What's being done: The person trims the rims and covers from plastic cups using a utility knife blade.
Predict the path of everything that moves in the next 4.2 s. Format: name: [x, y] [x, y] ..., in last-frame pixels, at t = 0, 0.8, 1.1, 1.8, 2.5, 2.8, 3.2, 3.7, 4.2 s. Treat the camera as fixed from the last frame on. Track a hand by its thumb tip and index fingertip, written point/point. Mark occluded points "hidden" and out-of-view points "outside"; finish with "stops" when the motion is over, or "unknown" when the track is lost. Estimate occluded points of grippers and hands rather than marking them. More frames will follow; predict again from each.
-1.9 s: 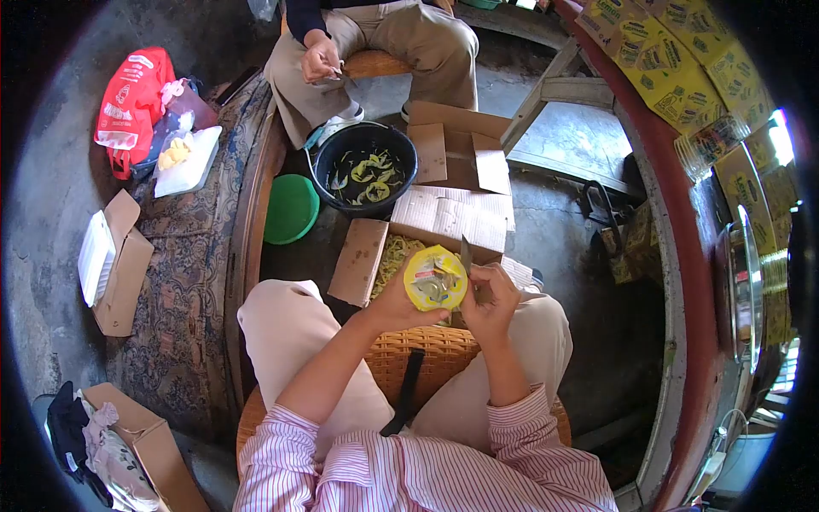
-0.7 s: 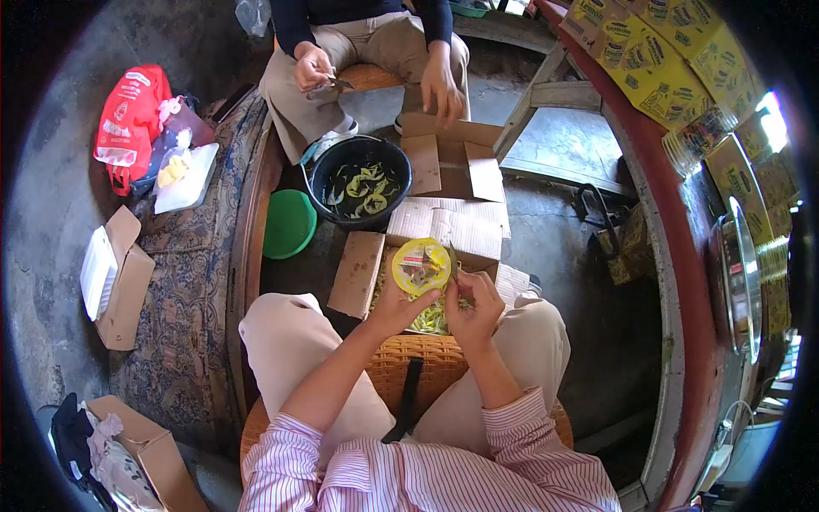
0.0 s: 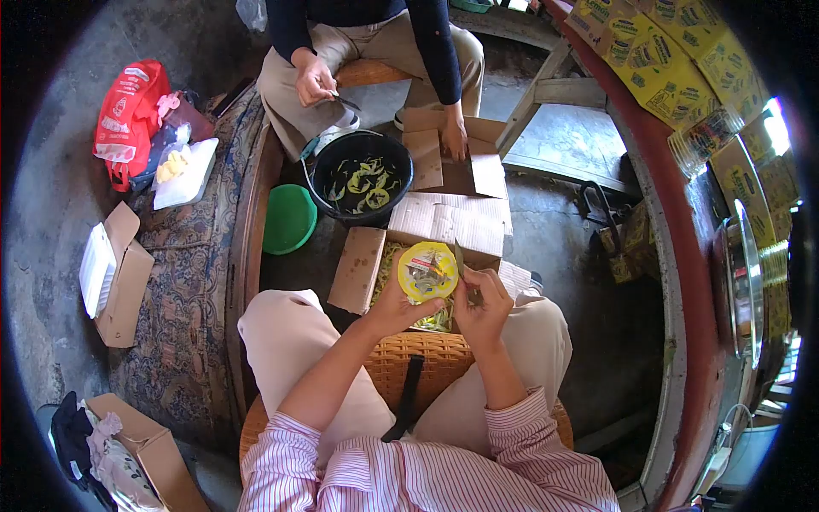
plastic cup with yellow rim: [427, 271] [429, 280] [429, 281] [432, 290] [426, 269] [427, 273] [427, 276] [430, 279] [427, 287]
left hand: [443, 303]/[425, 251] [439, 312]/[429, 256] [437, 312]/[426, 254] [442, 324]/[434, 259] [438, 294]/[422, 252] [441, 301]/[427, 254] [445, 303]/[431, 256] [446, 308]/[435, 259] [437, 318]/[432, 263]

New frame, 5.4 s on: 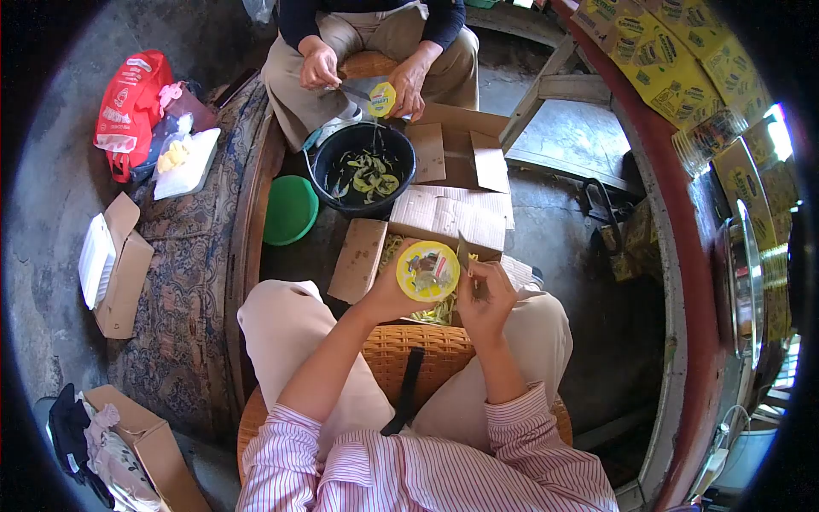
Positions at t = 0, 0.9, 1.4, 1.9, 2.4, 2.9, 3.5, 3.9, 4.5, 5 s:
plastic cup with yellow rim: [427, 271] [432, 273] [427, 266] [423, 269] [428, 274] [427, 277] [424, 270] [416, 251] [403, 242] [405, 239]
utility knife blade: [462, 251] [464, 252] [461, 253] [456, 257] [459, 256] [460, 259] [466, 251] [473, 238] [446, 263] [450, 240]
left hand: [443, 304]/[434, 248] [442, 301]/[439, 255] [441, 298]/[434, 250] [440, 300]/[431, 250] [441, 307]/[436, 252] [439, 313]/[435, 253] [440, 305]/[431, 245] [435, 277]/[418, 235] [425, 272]/[403, 224] [423, 265]/[391, 210]
right hand: [468, 273]/[469, 264] [467, 276]/[469, 264] [464, 279]/[468, 269] [462, 279]/[463, 268] [466, 278]/[467, 268] [465, 278]/[467, 271] [466, 274]/[472, 266] [470, 268]/[476, 254] [448, 282]/[465, 241] [457, 266]/[470, 237]

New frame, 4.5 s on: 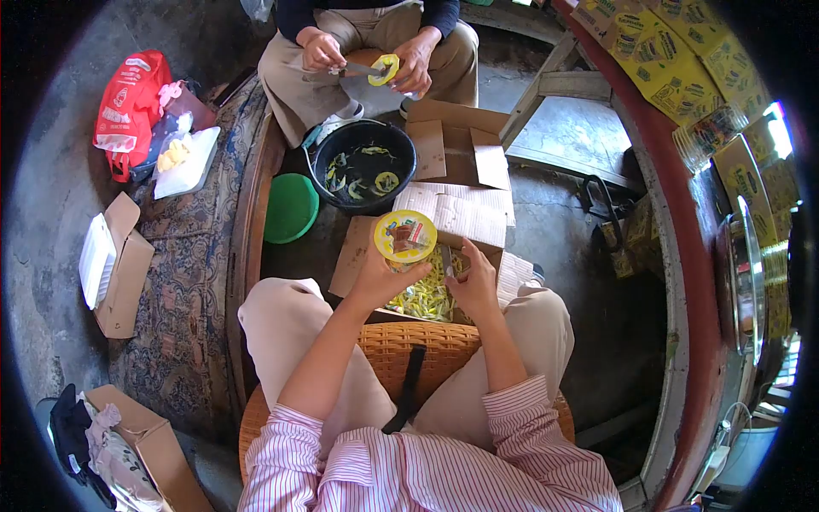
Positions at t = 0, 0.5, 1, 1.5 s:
plastic cup with yellow rim: [404, 238] [406, 235] [412, 237] [423, 249]
utility knife blade: [447, 260] [451, 236] [454, 242] [459, 243]
left hand: [426, 268]/[403, 221] [424, 261]/[391, 207] [430, 261]/[392, 209] [446, 278]/[405, 222]
right hand: [449, 278]/[466, 238] [458, 262]/[471, 233] stops

